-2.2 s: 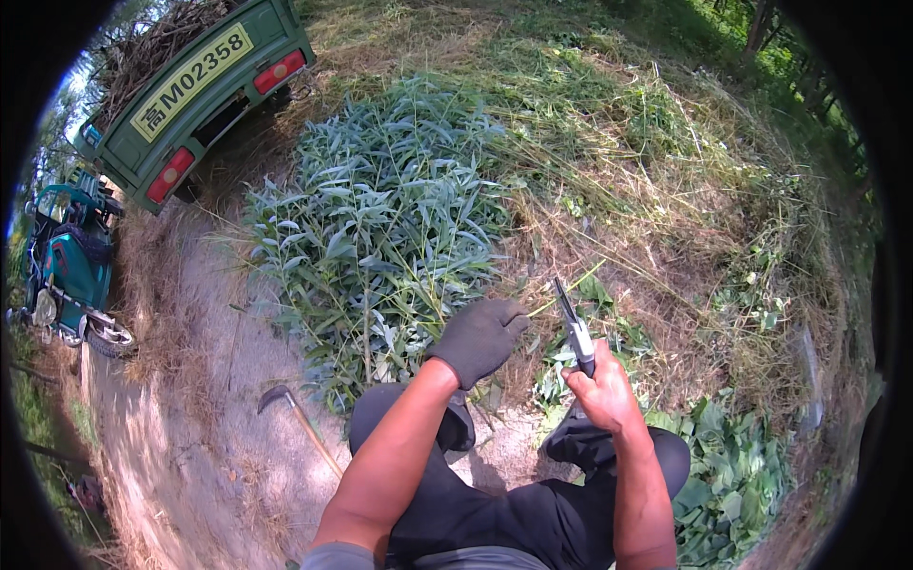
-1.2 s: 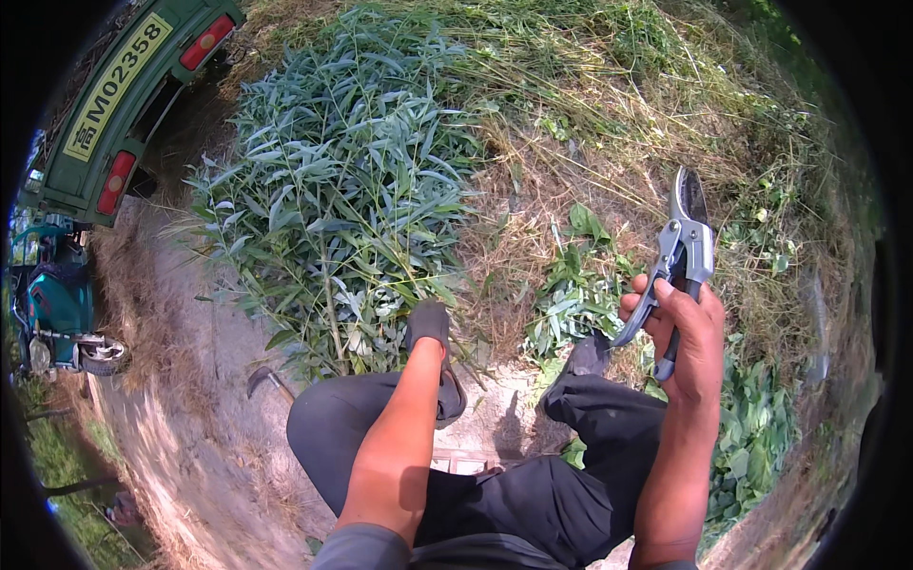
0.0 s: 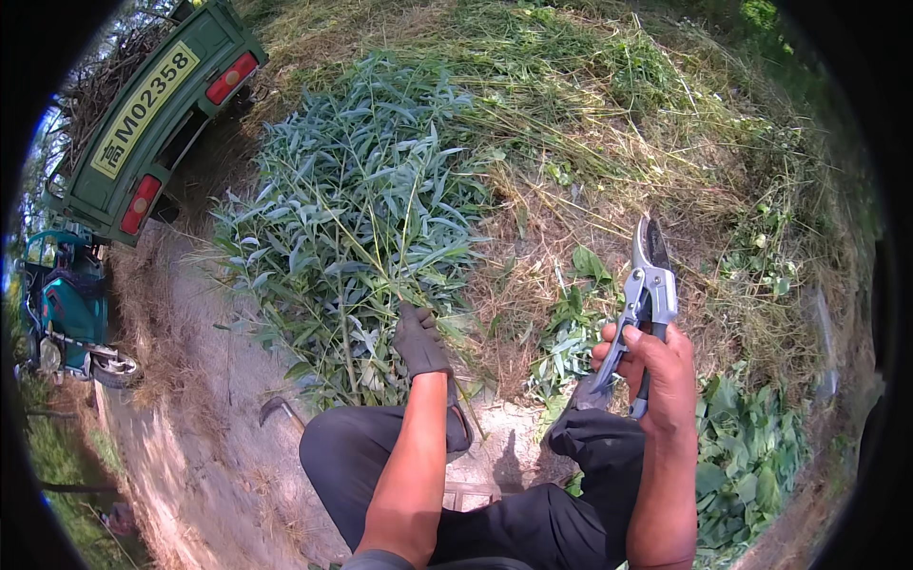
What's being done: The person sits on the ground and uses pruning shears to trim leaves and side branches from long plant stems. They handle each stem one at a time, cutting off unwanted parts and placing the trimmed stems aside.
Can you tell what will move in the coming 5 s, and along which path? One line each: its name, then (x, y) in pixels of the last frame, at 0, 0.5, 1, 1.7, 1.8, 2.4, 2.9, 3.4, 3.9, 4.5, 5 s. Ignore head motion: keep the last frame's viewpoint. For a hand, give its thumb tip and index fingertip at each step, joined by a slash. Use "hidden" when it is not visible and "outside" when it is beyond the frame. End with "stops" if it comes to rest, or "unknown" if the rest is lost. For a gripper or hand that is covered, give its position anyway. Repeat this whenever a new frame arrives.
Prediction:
pruning shears: (649, 295) (650, 298) (659, 294) (681, 289) (681, 287) (684, 288) (684, 289) (680, 284) (677, 286) (668, 293) (638, 295)
branched green stem: (395, 285) (432, 189) (411, 230) (396, 230) (397, 229) (409, 244) (407, 244) (402, 242) (401, 241) (397, 237) (426, 241)
left hand: (402, 299)/(426, 309) (411, 230)/(416, 217) (396, 254)/(401, 259) (377, 254)/(385, 260) (377, 255)/(384, 262) (386, 269)/(390, 280) (385, 268)/(388, 279) (380, 265)/(387, 276) (379, 265)/(385, 274) (377, 262)/(385, 271) (403, 263)/(408, 272)
right hand: (632, 330)/(624, 318) (627, 342)/(627, 334) (632, 339)/(635, 332) (651, 330)/(653, 320) (652, 328)/(654, 317) (659, 323)/(661, 322) (656, 322)/(661, 324) (655, 321)/(652, 307) (652, 323)/(653, 316) (644, 332)/(647, 329) (620, 343)/(625, 334)

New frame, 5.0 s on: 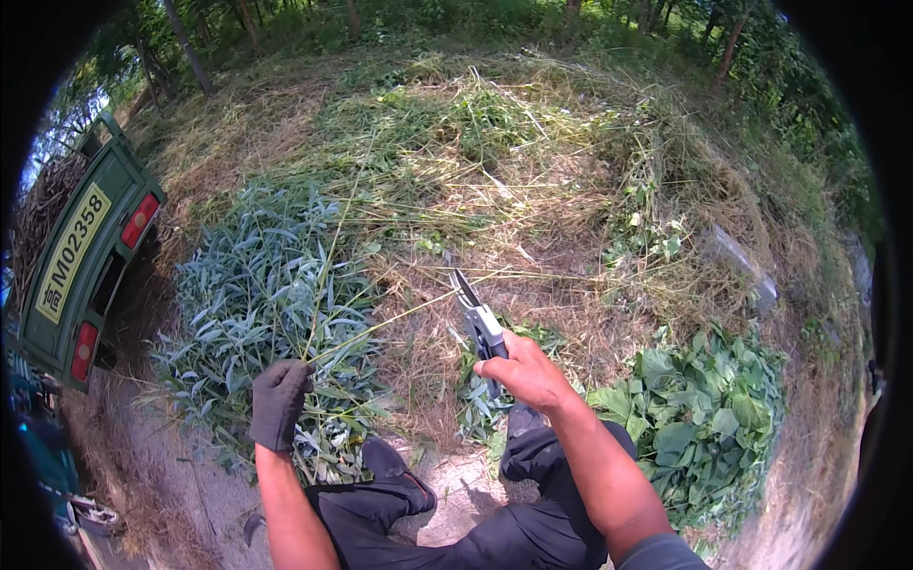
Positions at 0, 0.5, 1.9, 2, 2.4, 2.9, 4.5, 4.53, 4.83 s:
pruning shears: (481, 323) (491, 320) (451, 351) (438, 361) (413, 380) (422, 376) (450, 341) stops
branched green stem: (310, 343) (312, 341) (337, 321) (339, 320) (370, 314) (398, 312) (389, 309) (389, 309) (379, 310)
left hand: (302, 365)/(309, 370) (305, 364)/(313, 369) (328, 354)/(335, 360) (333, 352)/(339, 357) (358, 354)/(363, 352) (384, 356)/(385, 349) (364, 357)/(368, 359) (364, 357)/(367, 359) (356, 357)/(358, 360)
right hand: (479, 365)/(486, 357) (483, 359)/(489, 357) (444, 391)/(451, 381) (438, 403)/(445, 394) (418, 421)/(422, 406) (419, 411)/(430, 407) (444, 379)/(452, 369) (445, 378)/(453, 368) (444, 385)/(449, 375)

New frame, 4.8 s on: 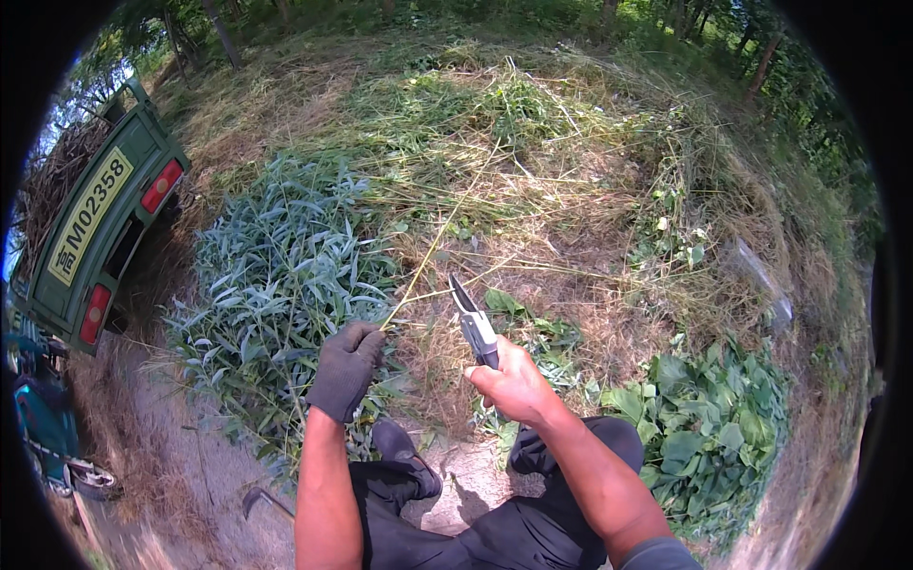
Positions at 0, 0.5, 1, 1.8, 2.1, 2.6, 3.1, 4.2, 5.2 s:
pruning shears: (476, 328) (482, 328) (473, 335) (461, 344) (465, 346) (514, 300) (543, 286) (504, 312) (503, 314)
branched green stem: (411, 288) (424, 291) (399, 286) (438, 292) (444, 292) (432, 297) (427, 325) (420, 316) (423, 332)
left hand: (383, 334)/(384, 337) (393, 339)/(394, 342) (374, 331)/(375, 334) (408, 343)/(407, 347) (409, 344)/(407, 346) (386, 352)/(386, 354) (372, 372)/(372, 375) (371, 363)/(370, 371) (382, 369)/(383, 372)
right hand: (471, 369)/(475, 360) (471, 368)/(473, 357) (471, 376)/(477, 364) (458, 381)/(451, 370) (459, 382)/(459, 380) (499, 343)/(502, 334) (526, 327)/(529, 315) (498, 358)/(496, 340) (495, 356)/(501, 349)

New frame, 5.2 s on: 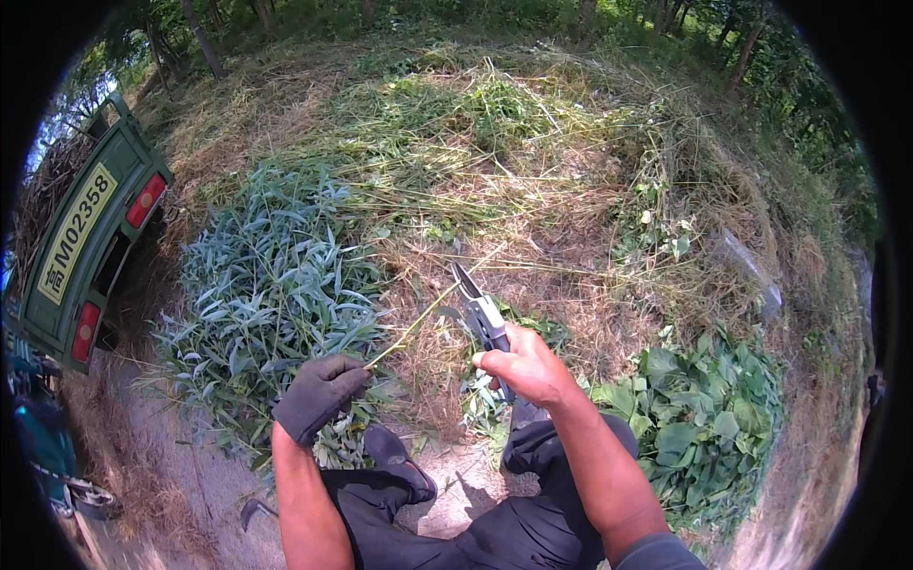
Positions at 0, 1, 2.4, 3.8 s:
pruning shears: (484, 316) (459, 340) (476, 326) (473, 322)
branched green stem: (404, 338) (385, 319) (364, 320) (388, 338)
left hand: (365, 376)/(367, 380) (351, 358)/(352, 360) (332, 358)/(335, 362) (351, 373)/(351, 368)
right hand: (477, 359)/(483, 351) (463, 385)/(466, 373) (469, 366)/(476, 358) (465, 360)/(479, 356)

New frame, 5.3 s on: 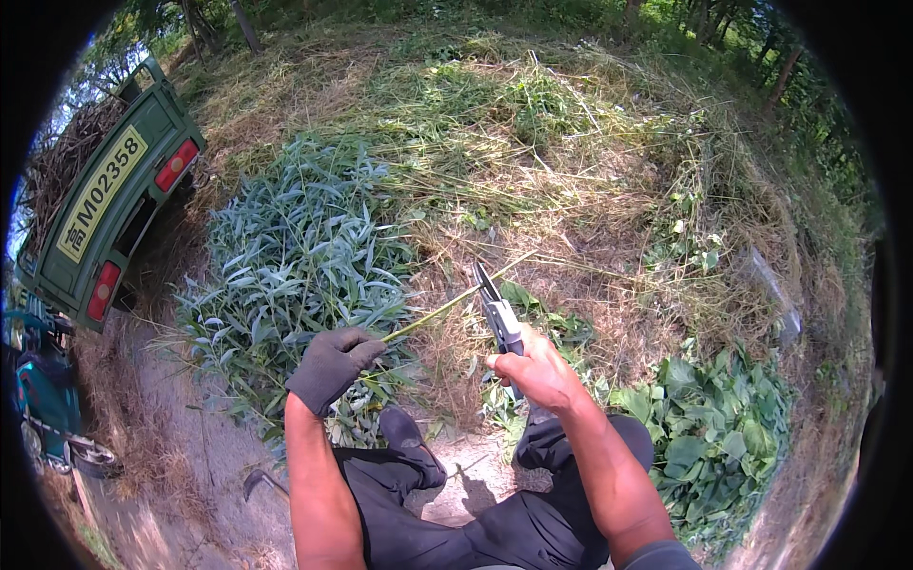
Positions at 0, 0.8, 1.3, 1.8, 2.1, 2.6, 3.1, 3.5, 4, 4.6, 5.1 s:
pruning shears: (501, 318) (491, 329) (472, 340) (480, 328) (484, 327) (490, 324) (468, 349) (470, 345) (489, 334) (515, 310) (520, 309)
branched green stem: (421, 321) (412, 302) (432, 323) (436, 318) (437, 316) (430, 314) (413, 301) (436, 320) (456, 312) (441, 305) hidden
left hand: (381, 349)/(379, 351) (376, 336)/(374, 340) (405, 345)/(404, 347) (406, 341)/(406, 343) (405, 341)/(404, 343) (392, 339)/(392, 341) (386, 323)/(392, 328) (422, 337)/(425, 340) (444, 328)/(445, 322) (437, 317)/(435, 312) (429, 340)/(424, 337)
right hand: (492, 359)/(501, 346) (489, 371)/(495, 362) (474, 382)/(478, 368) (482, 375)/(495, 368) (484, 373)/(497, 367) (487, 366)/(503, 359) (469, 390)/(470, 370) (470, 385)/(469, 359) (481, 374)/(497, 367) (500, 346)/(515, 341) (499, 344)/(511, 339)

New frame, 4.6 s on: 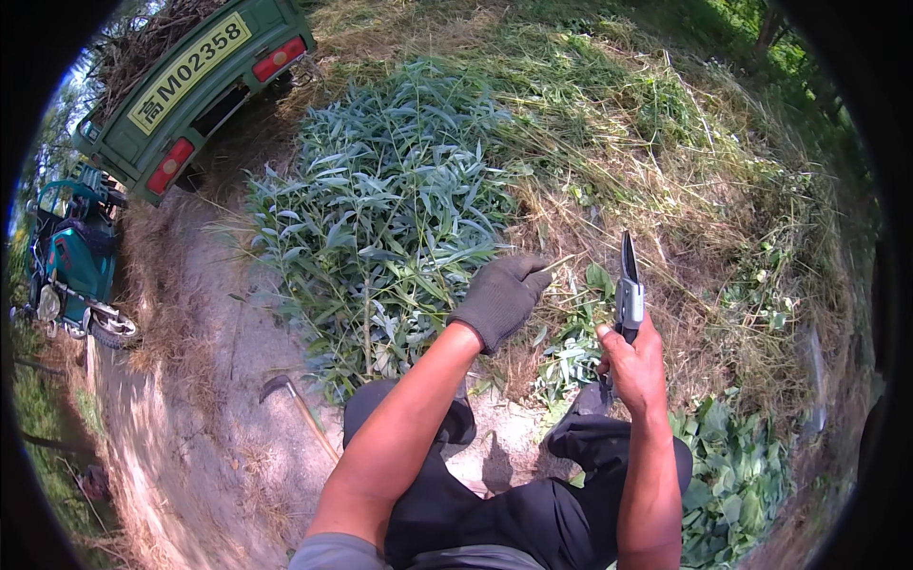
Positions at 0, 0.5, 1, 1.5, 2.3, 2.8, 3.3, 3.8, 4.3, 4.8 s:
pruning shears: (628, 296) (637, 297) (647, 302) (639, 302) (668, 293) (584, 307) (576, 298) (579, 298) (601, 293) (560, 310)
branched green stem: hidden hidden (437, 303) (448, 295) (446, 206) (471, 195) (499, 189) (504, 201) (524, 209) (525, 209)
left hand: (549, 276)/(545, 271) (518, 297)/(511, 292) (448, 310)/(450, 309) (467, 308)/(466, 313) (475, 216)/(475, 216) (490, 224)/(493, 219) (504, 223)/(504, 225) (508, 232)/(508, 236) (517, 245)/(510, 253) (522, 243)/(511, 253)
right hand: (604, 327)/(616, 327) (608, 325)/(618, 323) (621, 331)/(625, 324) (610, 332)/(617, 326) (640, 317)/(642, 321) (570, 348)/(577, 323) (562, 336)/(572, 287) (565, 332)/(572, 310) (580, 330)/(588, 326) (547, 348)/(555, 329)

